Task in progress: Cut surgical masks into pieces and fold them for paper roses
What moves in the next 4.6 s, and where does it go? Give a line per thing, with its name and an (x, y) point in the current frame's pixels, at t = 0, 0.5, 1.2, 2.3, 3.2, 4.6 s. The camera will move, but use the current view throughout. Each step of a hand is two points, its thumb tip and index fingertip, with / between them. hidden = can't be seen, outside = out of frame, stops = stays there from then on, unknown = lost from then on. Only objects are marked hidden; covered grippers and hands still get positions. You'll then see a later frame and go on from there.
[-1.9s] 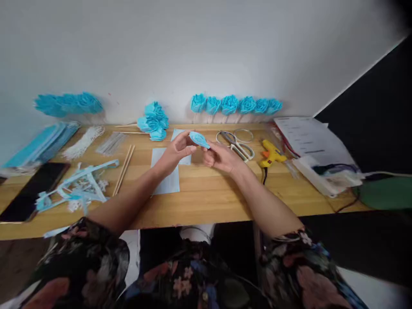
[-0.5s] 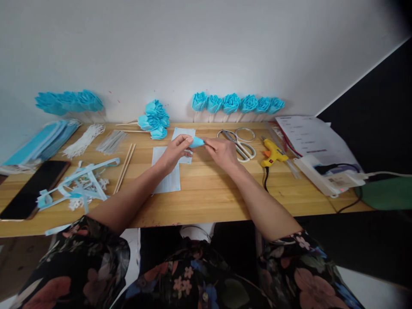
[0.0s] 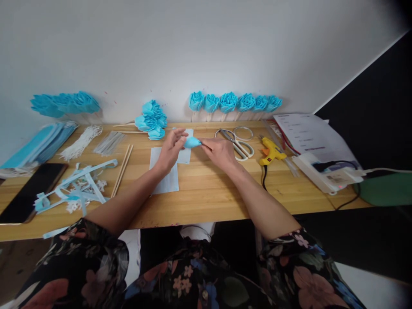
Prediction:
left hand: (187, 137)/(187, 132) (194, 149)/(196, 142) (194, 147)/(191, 147) (195, 147)/(194, 133) (190, 139)/(192, 140) (195, 146)/(194, 141)
right hand: (200, 145)/(196, 144) (199, 146)/(196, 146) (196, 146)/(195, 146) (201, 138)/(200, 141) (203, 135)/(201, 143) (198, 142)/(202, 148)

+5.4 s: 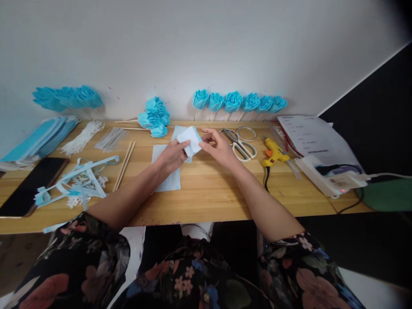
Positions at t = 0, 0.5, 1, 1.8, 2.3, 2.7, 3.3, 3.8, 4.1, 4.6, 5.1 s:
stack of cut light-blue mask pieces: (190, 141) (194, 142) (195, 144) (198, 142) (199, 143) (199, 144) (198, 148) stops
left hand: (194, 139)/(195, 134) (192, 139)/(195, 134) (192, 139)/(197, 141) (186, 135)/(194, 134) (198, 148)/(199, 138) (201, 152)/(199, 140) (199, 144)/(199, 145) stops
right hand: (199, 143)/(200, 131) (203, 141)/(201, 138) (201, 143)/(200, 134) (206, 139)/(204, 133) (208, 136)/(205, 132) (205, 137)/(205, 128) (200, 144)/(200, 136) (205, 140)/(205, 138) (205, 140)/(206, 142) (206, 140)/(204, 140) (207, 140)/(203, 139)

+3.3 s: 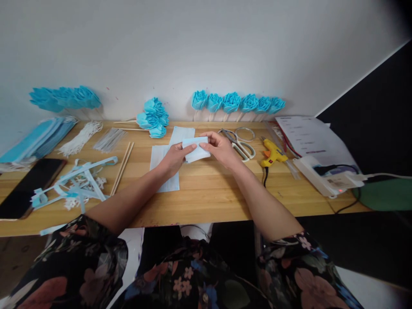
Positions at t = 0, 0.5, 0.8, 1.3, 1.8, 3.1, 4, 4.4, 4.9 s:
right hand: (199, 144)/(199, 137) (204, 141)/(203, 139) (204, 141)/(205, 142) (205, 140)/(203, 140) (206, 141)/(202, 139) (212, 146)/(212, 147) (201, 144)/(200, 146) (200, 144)/(199, 144) (200, 145)/(199, 148)

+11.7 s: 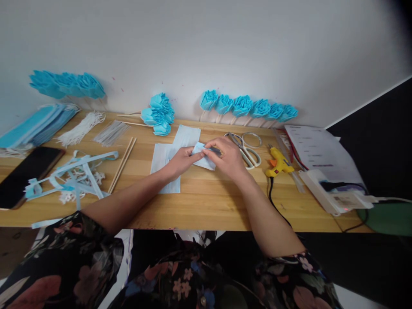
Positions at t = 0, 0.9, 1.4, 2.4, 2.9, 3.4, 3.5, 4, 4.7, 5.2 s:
stack of cut light-blue mask pieces: (203, 155) (199, 146) (200, 147) (201, 149) (200, 144) (202, 153) (202, 154) (203, 154) (203, 149) (200, 147)
left hand: (207, 153)/(204, 159) (201, 143)/(203, 144) (202, 146)/(202, 146) (204, 151)/(200, 147) (197, 140)/(195, 143) (202, 153)/(203, 150) (202, 155)/(203, 152) (203, 156)/(203, 151) (204, 148)/(198, 146) (201, 145)/(196, 144)
right hand: (205, 150)/(205, 150) (215, 139)/(212, 127) (201, 145)/(198, 133) (209, 143)/(207, 142) (208, 146)/(205, 142) (210, 158)/(208, 156) (208, 160)/(208, 157) (207, 158)/(209, 159) (209, 148)/(210, 149) (207, 151)/(211, 152)

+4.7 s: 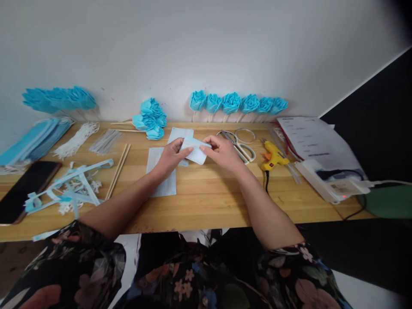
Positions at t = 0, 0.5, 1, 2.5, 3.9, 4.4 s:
stack of cut light-blue mask pieces: (195, 149) (192, 147) (193, 150) (195, 153) (206, 163) (207, 163)
left hand: (195, 148)/(191, 147) (192, 145)/(188, 145) (195, 147)/(191, 146) (198, 151)/(193, 145) (185, 140)/(186, 140) (209, 183)/(215, 180)
right hand: (201, 147)/(202, 149) (199, 150)/(204, 151) (203, 142)/(202, 136) (199, 148)/(199, 149) (210, 159)/(210, 159) (212, 156)/(209, 158)

